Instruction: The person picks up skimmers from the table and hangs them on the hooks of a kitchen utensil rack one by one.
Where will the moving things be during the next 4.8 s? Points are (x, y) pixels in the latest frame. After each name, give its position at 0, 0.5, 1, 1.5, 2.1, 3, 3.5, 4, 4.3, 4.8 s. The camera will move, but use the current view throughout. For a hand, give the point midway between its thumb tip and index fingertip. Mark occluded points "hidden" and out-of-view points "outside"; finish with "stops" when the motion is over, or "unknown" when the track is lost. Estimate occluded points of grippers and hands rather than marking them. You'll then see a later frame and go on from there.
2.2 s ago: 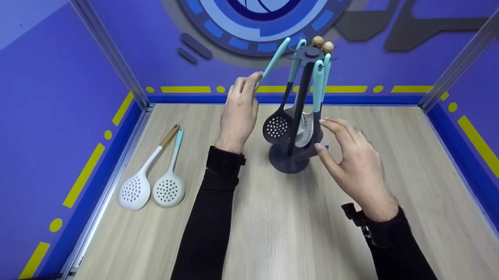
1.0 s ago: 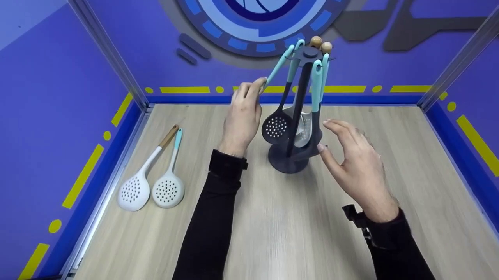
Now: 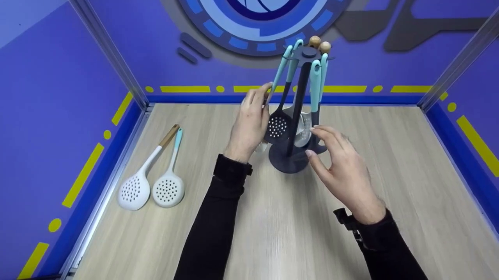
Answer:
black utensil rack with hanging utensils: (299, 105) (299, 105) (299, 105) (299, 105) (299, 105) (299, 104) (307, 100) (323, 92) (331, 90) (333, 88)
light gray skimmer with teal handle: (270, 95) (270, 96) (271, 96) (271, 96) (272, 96) (272, 95) (280, 93) (296, 88) (308, 89) (308, 89)
left hand: (272, 97) (272, 98) (270, 101) (268, 106) (268, 108) (268, 109) (277, 107) (291, 109) (299, 111) (303, 115)
right hand: (312, 143) (297, 145) (290, 131) (296, 118) (298, 110) (296, 107) (305, 102) (322, 95) (328, 93) (330, 92)

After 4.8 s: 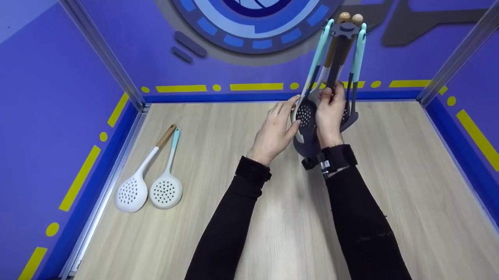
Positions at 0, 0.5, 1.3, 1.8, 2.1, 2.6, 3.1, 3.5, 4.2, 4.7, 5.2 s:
left hand: (301, 111) (300, 113) (295, 119) (278, 121) (266, 121) (253, 124) (236, 127) (224, 129) (201, 131) (186, 133) (171, 140)
right hand: (328, 88) (330, 88) (323, 100) (314, 109) (309, 113) (300, 120) (291, 131) (287, 139) (279, 151) (274, 162) (274, 164)

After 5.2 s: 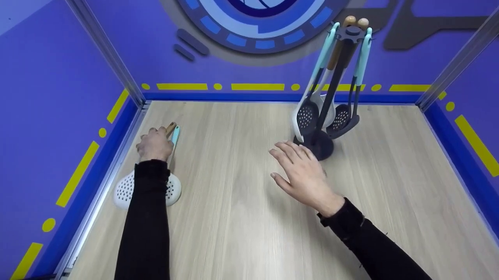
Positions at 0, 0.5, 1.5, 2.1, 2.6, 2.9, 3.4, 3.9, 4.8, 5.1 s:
white skimmer with wooden handle: (144, 162) (144, 161) (145, 158) (150, 148) (158, 137) (163, 131) (173, 124) (185, 120) (208, 121) (217, 122)
left hand: (171, 138) (158, 152) (156, 152) (161, 140) (168, 131) (173, 125) (182, 118) (194, 115) (218, 117) (226, 118)
right hand: (275, 165) (273, 168) (274, 168) (276, 167) (276, 166) (276, 164) (277, 162) (276, 159) (280, 150) (281, 147)

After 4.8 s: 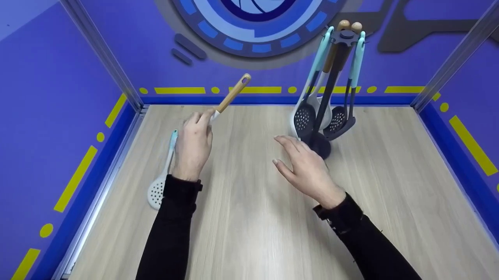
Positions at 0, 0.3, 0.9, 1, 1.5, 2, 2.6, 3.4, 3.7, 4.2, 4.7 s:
white skimmer with wooden handle: (206, 124) (215, 125) (232, 130) (234, 131) (246, 135) (258, 138) (272, 143) (280, 138) (283, 135) (289, 128) (295, 117)
left hand: (216, 120) (223, 121) (241, 128) (243, 128) (254, 133) (264, 139) (276, 145) (282, 143) (283, 142) (277, 139) (268, 137)
right hand: (278, 152) (278, 149) (281, 142) (281, 141) (281, 134) (282, 129) (286, 126) (289, 123) (290, 120) (294, 112) (300, 104)

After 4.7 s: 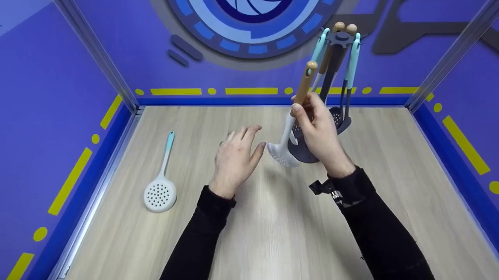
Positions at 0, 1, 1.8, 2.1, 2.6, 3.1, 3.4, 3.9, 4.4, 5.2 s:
white skimmer with wooden handle: (292, 118) (301, 104) (303, 102) stops
left hand: (265, 138) (253, 140) (247, 140) (246, 141) (245, 141) (241, 140) (235, 139) (223, 136) (209, 138) (188, 145)
right hand: (296, 105) (308, 83) (311, 80) (313, 80) (313, 81) (313, 86) (314, 89) (315, 101) (297, 121) (275, 149)

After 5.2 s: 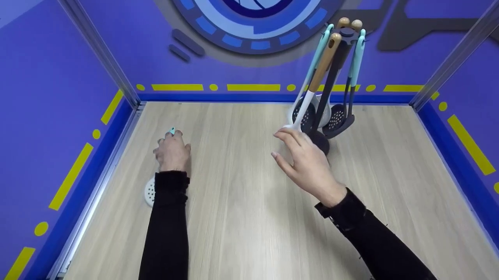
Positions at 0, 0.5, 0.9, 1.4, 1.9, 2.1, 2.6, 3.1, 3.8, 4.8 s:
light gray skimmer with teal handle: (165, 166) (165, 166) (165, 166) (165, 165) (168, 158) (170, 154) (174, 143) (180, 136) (197, 130) (227, 131)
left hand: (189, 142) (179, 149) (174, 156) (170, 161) (173, 156) (174, 151) (177, 141) (183, 131) (201, 126) (234, 127)
right hand: (277, 147) (273, 157) (270, 163) (270, 168) (272, 168) (272, 166) (273, 163) (274, 160) (277, 153) (282, 142)

